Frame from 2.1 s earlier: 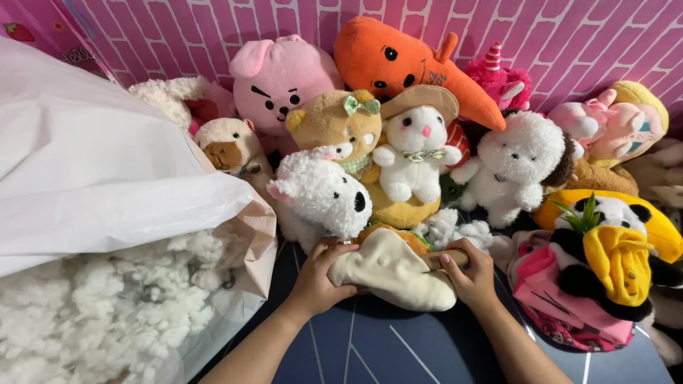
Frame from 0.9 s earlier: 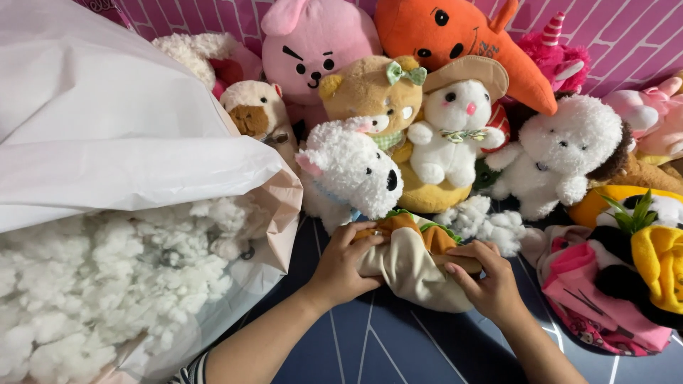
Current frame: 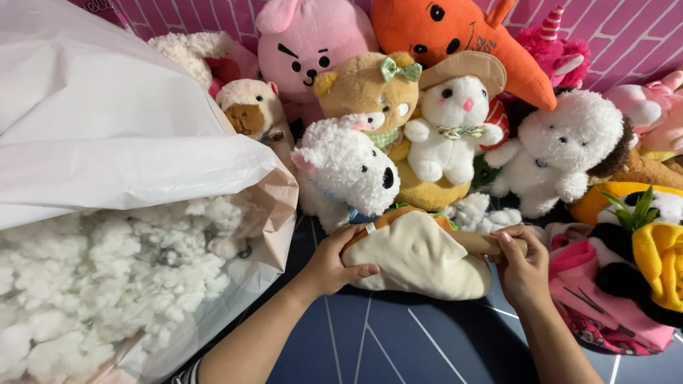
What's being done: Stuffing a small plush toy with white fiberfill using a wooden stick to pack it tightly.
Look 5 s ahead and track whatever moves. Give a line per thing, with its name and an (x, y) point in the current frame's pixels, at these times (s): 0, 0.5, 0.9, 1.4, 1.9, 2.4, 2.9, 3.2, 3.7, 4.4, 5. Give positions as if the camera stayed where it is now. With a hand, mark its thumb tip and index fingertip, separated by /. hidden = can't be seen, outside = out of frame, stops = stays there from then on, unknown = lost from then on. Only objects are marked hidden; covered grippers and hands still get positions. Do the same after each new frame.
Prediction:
cream and orange sandwich plush: (414, 254) (409, 267) (405, 271) (413, 276) (413, 275) (423, 272) (421, 277) (415, 273) (415, 271) (412, 257) (407, 263)
brown wooden stick: (470, 242) (449, 262) (447, 272) (450, 270) (449, 267) (456, 267) (452, 278) (463, 265) (493, 253) (509, 248) (564, 227)
left hand: (383, 270)/(374, 224) (366, 240)/(379, 233) (361, 232)/(375, 241) (362, 234)/(376, 240) (369, 296)/(379, 241) (388, 282)/(388, 247) (390, 290)/(392, 239) (371, 292)/(380, 233) (363, 268)/(373, 226) (370, 265)/(368, 243) (366, 257)/(363, 240)
right hand: (500, 232)/(493, 232) (453, 251)/(450, 247) (448, 258)/(447, 256) (467, 247)/(465, 254) (470, 238)/(469, 254) (471, 243)/(465, 251) (443, 275)/(444, 264) (452, 270)/(459, 252) (508, 239)/(517, 229) (540, 236)/(548, 236) (607, 237)/(611, 242)

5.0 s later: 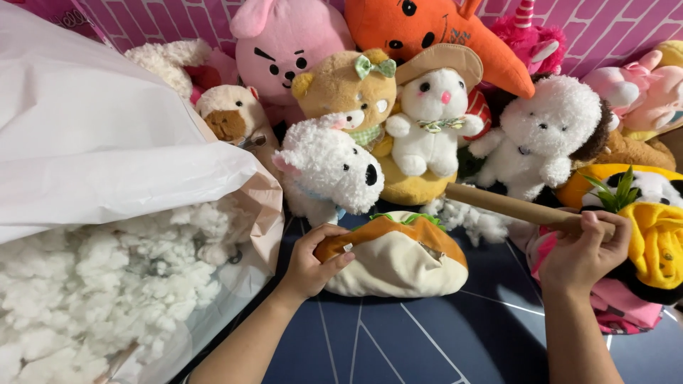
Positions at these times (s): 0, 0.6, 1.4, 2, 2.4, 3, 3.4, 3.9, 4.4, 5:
brown wooden stick: (528, 211) (488, 257) stops
white fiberfill clump: (487, 224) (487, 224) (496, 220) (501, 211) (477, 215) (420, 253) (420, 246) (429, 251) (439, 256) (406, 256)
left hand: (352, 253)/(349, 237) (354, 251)/(352, 237) (357, 246)/(351, 231) (354, 251)/(353, 235) (353, 254)/(356, 238) (348, 249)/(354, 241) (355, 255)/(357, 233) (362, 249)/(363, 247) (361, 254)/(362, 248) (350, 247)/(351, 248)
right hand: (589, 218)/(593, 223) (496, 224)/(503, 233) (495, 230)/(493, 210) (524, 216)/(512, 213) (478, 229)/(499, 217) (421, 258)/(438, 268) (427, 251)/(422, 245) (402, 290)/(422, 284) (448, 277)/(453, 248) (397, 296)/(404, 272)

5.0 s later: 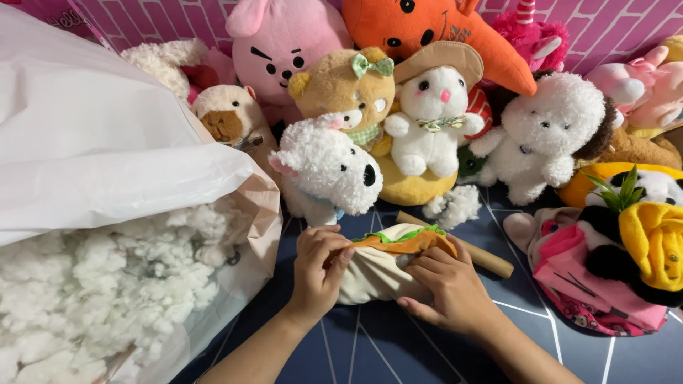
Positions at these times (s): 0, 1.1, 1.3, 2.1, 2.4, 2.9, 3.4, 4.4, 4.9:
cream and orange sandwich plush: (386, 265) (387, 262) (390, 266) (392, 254) stops
brown wooden stick: (463, 249) (463, 249) (463, 249) (483, 250) (507, 232) (523, 240) (452, 259) (433, 264) (471, 238)
left hand: (349, 250)/(350, 251) (363, 261)/(342, 222) (359, 256)/(345, 224) (332, 240)/(336, 235) (344, 246)/(341, 233) (357, 242)/(356, 233) (357, 241)/(357, 231) (362, 288)/(364, 235) (361, 263)/(350, 223)
right hand: (398, 299)/(405, 274) (402, 287)/(425, 278) (403, 281)/(443, 288) (495, 266)/(487, 236) (549, 243)/(557, 222) (605, 234)/(597, 228) (472, 261)/(484, 250) (455, 248)/(461, 251) (504, 220)/(515, 222)

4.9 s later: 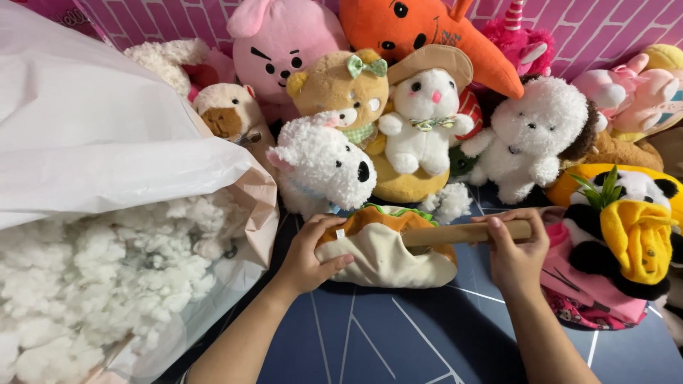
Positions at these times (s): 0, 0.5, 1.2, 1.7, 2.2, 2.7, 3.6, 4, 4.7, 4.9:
cream and orange sandwich plush: (386, 250) (380, 255) (383, 257) (387, 256) (383, 258) (388, 272) (377, 251) (365, 252) (370, 254) (371, 252)
brown wooden stick: (461, 234) (416, 252) (421, 249) (480, 236) (518, 205) (478, 230) stops
white fiberfill clump: (449, 202) (449, 202) (449, 202) (449, 202) (449, 202) (449, 202) (476, 200) (394, 234) stops
left hand: (355, 257)/(345, 219) (358, 256)/(349, 228) (361, 254)/(356, 237) (345, 243)/(341, 241) (333, 237)/(331, 236) (341, 241)/(337, 241) (332, 233)/(330, 235) stops
right hand: (493, 217)/(503, 219) (420, 248)/(423, 239) (429, 243)/(426, 236) (525, 222)/(526, 229) (542, 201)/(553, 211) (484, 220)/(489, 211) (480, 206)/(488, 185) (410, 255)/(399, 238) (403, 255)/(394, 224) (412, 246)/(411, 234)

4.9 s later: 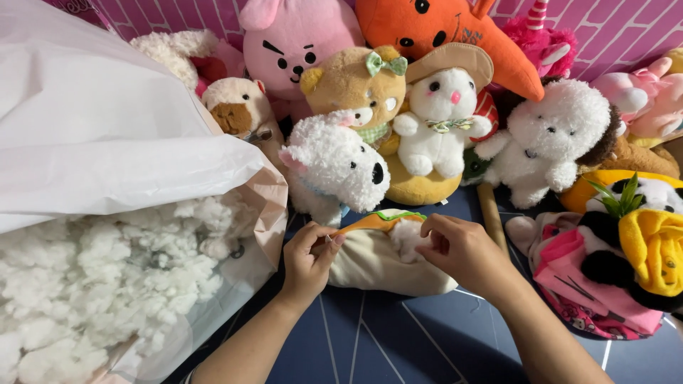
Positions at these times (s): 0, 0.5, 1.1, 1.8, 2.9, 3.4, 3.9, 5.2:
cream and orange sandwich plush: (382, 256) (373, 255) (384, 257) (389, 257) (397, 256) (394, 257) (396, 261) (396, 255)
brown wooden stick: (494, 226) (494, 226) (494, 226) (494, 226) (557, 216) (477, 233) (435, 243) (450, 249)
left hand: (341, 233)/(339, 236) (325, 230)/(330, 232) (356, 241)/(352, 241) (360, 248)/(354, 241) (361, 250)/(357, 229) (361, 251)/(358, 237) (364, 252)/(361, 238) (365, 278)/(357, 229)
right hand: (423, 251)/(422, 239) (379, 296)/(400, 263) (387, 296)/(397, 253) (409, 285)/(414, 248) (593, 211)/(621, 212) (516, 228)/(533, 220) (459, 235)/(460, 224) (478, 235)/(489, 229)

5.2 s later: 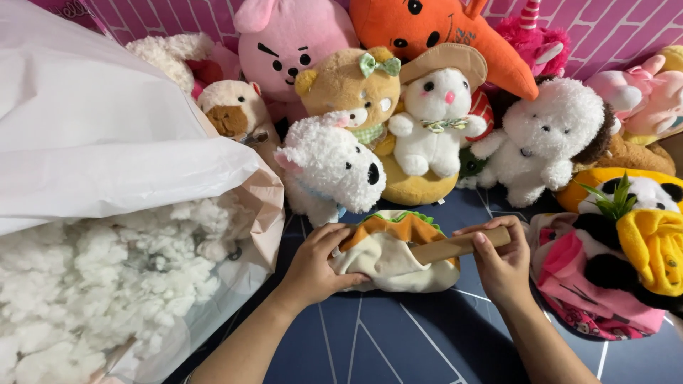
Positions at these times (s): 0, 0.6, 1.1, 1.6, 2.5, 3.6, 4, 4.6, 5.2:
cream and orange sandwich plush: (395, 254) (395, 254) (394, 256) (392, 255) (401, 264) (391, 263) (397, 259) (402, 263) (404, 271)
brown wooden stick: (448, 247) (465, 250) (443, 243) (452, 239) (433, 257) (432, 264) (466, 242) (445, 247) (433, 260)
left hand: (364, 277)/(355, 228) (372, 282)/(361, 227) (360, 250)/(361, 232) (342, 236)/(353, 228) (375, 255)/(382, 247) (365, 266)/(359, 235) (363, 252)/(357, 224) (359, 246)/(368, 234) (382, 264)/(386, 253)
right hand: (476, 233)/(487, 227) (496, 229)/(500, 226) (477, 231)/(479, 229) (489, 224)/(490, 224) (438, 251)/(447, 242) (434, 264)/(445, 251) (499, 225)/(501, 224) (461, 238)/(462, 236) (422, 263)/(433, 250)

